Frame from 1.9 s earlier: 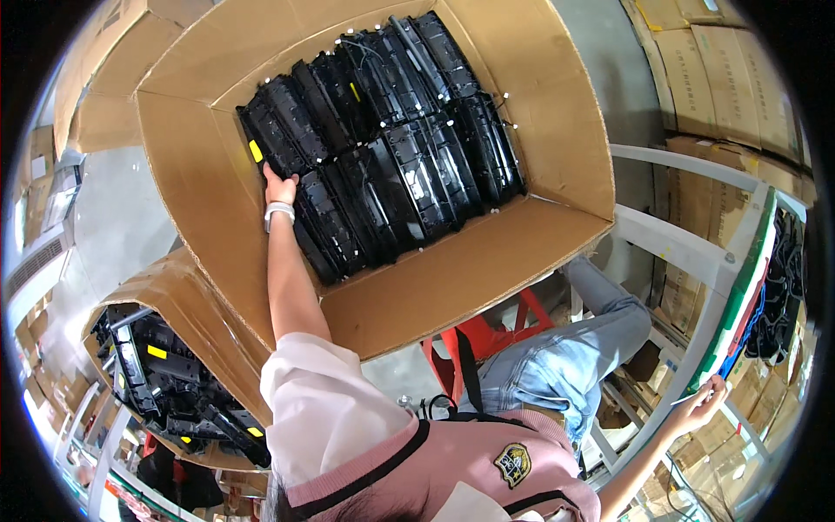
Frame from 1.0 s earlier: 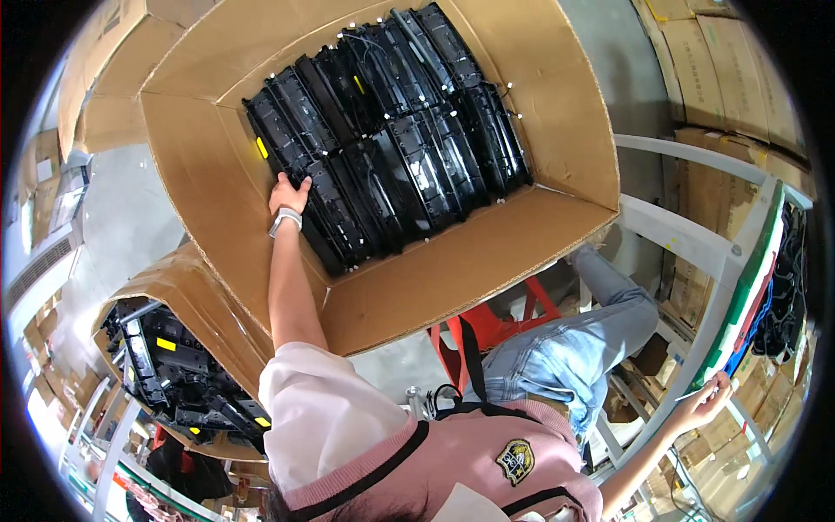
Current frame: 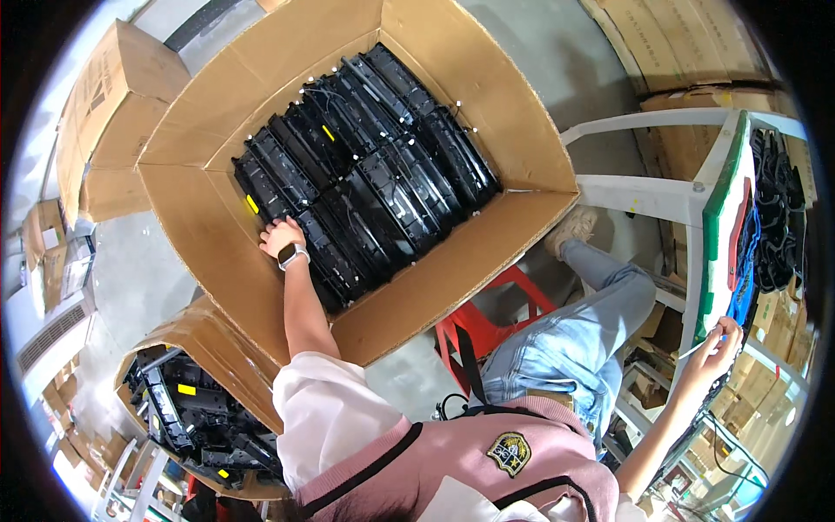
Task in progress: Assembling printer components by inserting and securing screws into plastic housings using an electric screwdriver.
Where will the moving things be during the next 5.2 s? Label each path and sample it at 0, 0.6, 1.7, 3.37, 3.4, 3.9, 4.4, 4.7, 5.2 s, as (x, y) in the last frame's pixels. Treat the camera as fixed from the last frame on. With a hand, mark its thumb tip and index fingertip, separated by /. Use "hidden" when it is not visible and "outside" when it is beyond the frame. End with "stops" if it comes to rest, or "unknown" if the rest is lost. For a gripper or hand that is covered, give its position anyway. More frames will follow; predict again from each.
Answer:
black electric screwdriver: hidden (681, 445) (681, 445) (681, 445) (681, 445) (684, 434) (673, 446) (693, 472) (702, 482)
black plastic housing: hidden hidden (776, 257) (712, 386) stops
right hand: (722, 328)/(722, 320) (706, 320)/(713, 319) (778, 242)/(790, 235) (702, 426)/(702, 407) (701, 426)/(702, 408) (682, 438)/(688, 442) (684, 439)/(679, 441) (702, 484)/(708, 466) (704, 507)/(714, 492)

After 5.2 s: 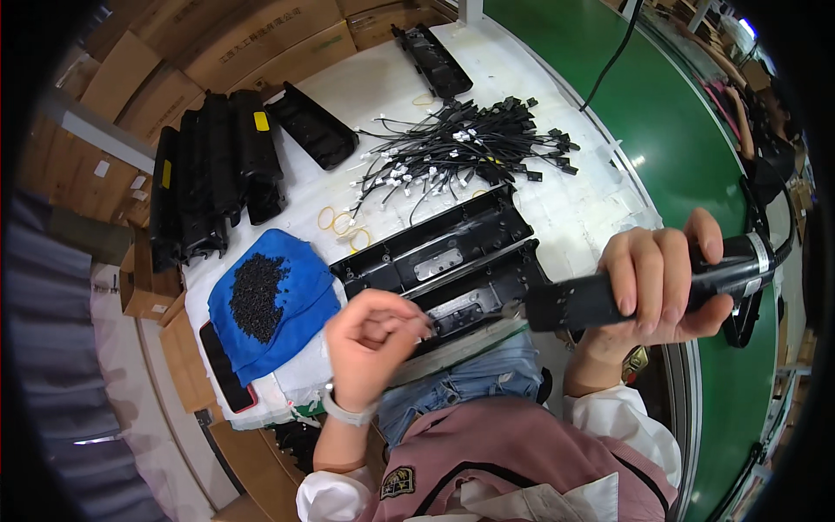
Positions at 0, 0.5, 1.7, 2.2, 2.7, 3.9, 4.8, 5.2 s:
black electric screwdriver: (646, 287) (631, 307) (684, 350) (664, 346) (592, 291) (511, 262) (577, 297) (558, 307)
black cable with white connector: hidden hidden (518, 52) (412, 168) (338, 265) (335, 271) (342, 296) (342, 296)
left hand: (413, 321)/(410, 307) (466, 345)/(473, 331) outside (415, 218)/(434, 203) (427, 276)/(439, 272) (441, 277)/(426, 271) (271, 293)/(263, 292) (252, 292)/(250, 294)
right hand: (731, 304)/(716, 238) (709, 328)/(693, 268) (725, 365)/(723, 329) (713, 381)/(714, 330) (605, 380)/(600, 275) (458, 316)/(466, 253) (592, 371)/(592, 272) (555, 370)/(563, 280)

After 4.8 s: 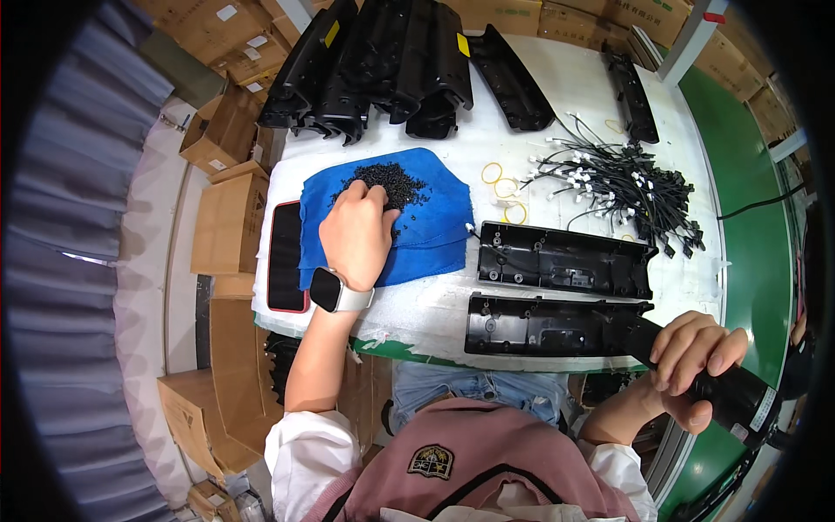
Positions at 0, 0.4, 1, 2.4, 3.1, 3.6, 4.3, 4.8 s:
black electric screwdriver: (698, 372) (690, 373) (686, 362) (673, 329) (668, 335) (704, 352) (699, 382) (711, 399)
left hand: (389, 208)/(381, 203) (372, 197)/(368, 198) (529, 316)/(535, 308) (526, 286)/(530, 277) (526, 278)/(527, 274) (386, 214)/(385, 209) (552, 352)/(560, 344) (632, 326)/(639, 312)
right hand: (686, 431)/(719, 360) (670, 419)/(708, 355) (734, 430)/(752, 366) (644, 370)/(669, 314) (599, 332)/(634, 306) (698, 392)/(717, 330) (724, 431)/(733, 381) (738, 430)/(739, 394)

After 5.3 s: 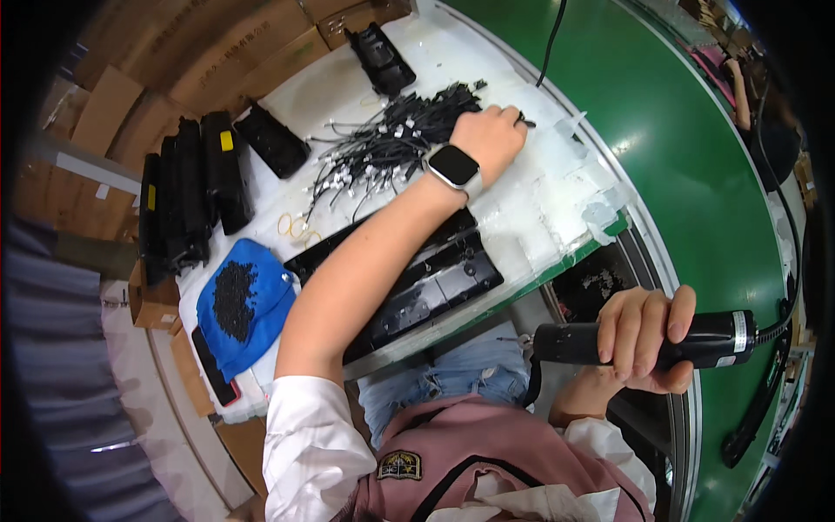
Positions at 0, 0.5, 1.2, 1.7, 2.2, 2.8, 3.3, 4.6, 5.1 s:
black electric screwdriver: (642, 342) (626, 343) (540, 376) (461, 382) (427, 379) (451, 399) (459, 387) (493, 359) (473, 370)
black cable with white connector: (519, 120) (342, 69) (326, 335) (330, 337) (328, 340) stops
left hand: (507, 138)/(510, 132) (322, 32)/(325, 23) (418, 323)/(414, 314) (421, 322)/(414, 318) (420, 321)/(413, 320) (360, 306)/(357, 301) (239, 296)/(236, 299) (384, 368)/(381, 358) (394, 372)/(385, 361)
right hand: (686, 381)/(679, 330) (678, 382)/(668, 331) (580, 456)/(577, 395) (454, 468)/(443, 407) (409, 438)/(410, 394) (464, 471)/(450, 415) (476, 457)/(464, 390) (580, 429)/(545, 352) (540, 449)/(506, 375)

